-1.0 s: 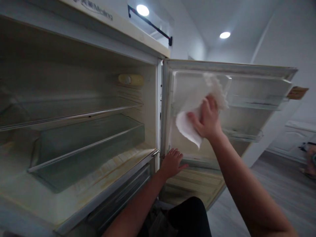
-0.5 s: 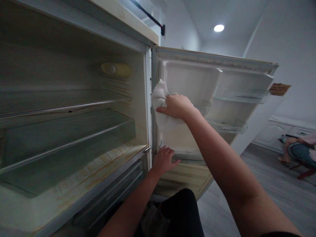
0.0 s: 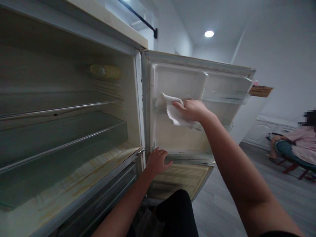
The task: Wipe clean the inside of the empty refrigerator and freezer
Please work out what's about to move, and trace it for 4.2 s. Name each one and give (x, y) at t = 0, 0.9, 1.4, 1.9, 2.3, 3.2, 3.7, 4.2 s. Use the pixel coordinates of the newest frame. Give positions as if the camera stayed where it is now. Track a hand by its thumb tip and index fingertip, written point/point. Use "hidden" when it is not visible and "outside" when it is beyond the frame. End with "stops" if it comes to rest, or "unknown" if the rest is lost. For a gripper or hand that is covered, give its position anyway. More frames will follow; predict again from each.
white cleaning cloth: (176, 111) (168, 107) (166, 107) (152, 93) (171, 87) (174, 96) (163, 110) (156, 134)
right hand: (173, 103)/(183, 112) (164, 103)/(172, 110) (160, 103)/(171, 111) (151, 77)/(149, 79) (165, 95)/(160, 81) (172, 89)/(173, 90) (149, 121)/(143, 117) (166, 123)/(160, 123)

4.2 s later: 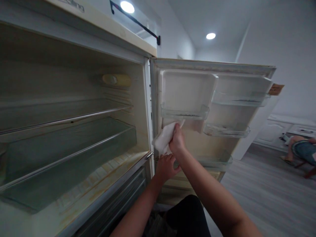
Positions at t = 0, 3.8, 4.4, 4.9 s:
white cleaning cloth: (165, 138) (238, 94) (237, 104) (229, 107)
upper refrigerator door with clear racks: (205, 117) (196, 126) (197, 121) (195, 120)
left hand: (178, 166)/(175, 161) (182, 168)/(180, 168) (185, 166)/(181, 167) (185, 165)/(181, 166)
right hand: (175, 127)/(170, 127) (215, 90)/(221, 78) (228, 86)/(229, 82) (217, 86)/(217, 90)

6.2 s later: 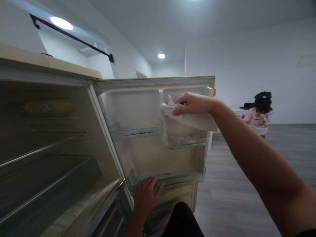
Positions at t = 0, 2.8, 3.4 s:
white cleaning cloth: (190, 117) (202, 110) (178, 120)
upper refrigerator door with clear racks: (161, 134) (159, 129) (155, 129)
right hand: (173, 114)/(177, 113) (194, 92)/(196, 92) (168, 122)/(163, 119)

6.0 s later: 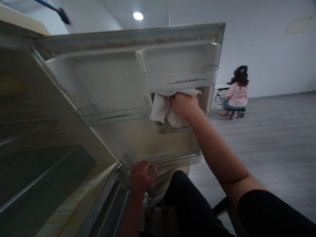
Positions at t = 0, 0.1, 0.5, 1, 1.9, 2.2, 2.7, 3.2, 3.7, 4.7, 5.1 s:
white cleaning cloth: (170, 107) (176, 106) (169, 107) (160, 107) (179, 120) (184, 120) (163, 116) (171, 112) (185, 107) (177, 115) (173, 119)
left hand: (154, 165)/(151, 169) (155, 164)/(152, 167) (156, 162)/(153, 166) (157, 160)/(154, 164) (157, 161)/(153, 165) (157, 161)/(153, 164) (159, 157)/(155, 161) (161, 150)/(157, 153) (160, 150)/(157, 152) (159, 153)/(156, 156) (159, 154)/(156, 157)
right hand: (172, 95)/(172, 95) (180, 94)/(179, 92) unknown

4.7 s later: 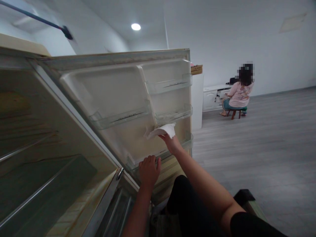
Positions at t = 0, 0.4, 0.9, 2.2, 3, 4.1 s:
white cleaning cloth: (174, 119) (170, 124) (181, 123) (112, 144) (132, 135) (131, 150)
upper refrigerator door with clear racks: (144, 112) (145, 111) (145, 112) (148, 112) (149, 112) (152, 112)
left hand: (158, 159)/(155, 161) (158, 160)/(155, 162) (158, 160)/(155, 162) (156, 168)/(153, 163) (158, 161)/(155, 162) (157, 164)/(155, 165)

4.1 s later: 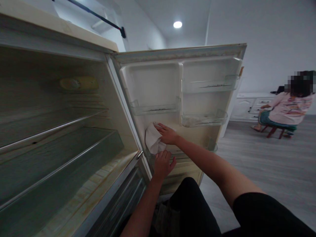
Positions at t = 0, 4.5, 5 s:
white cleaning cloth: (154, 138) (166, 150) (188, 146)
right hand: (159, 140)/(156, 137) (180, 155)/(177, 158) (196, 148)/(195, 149)

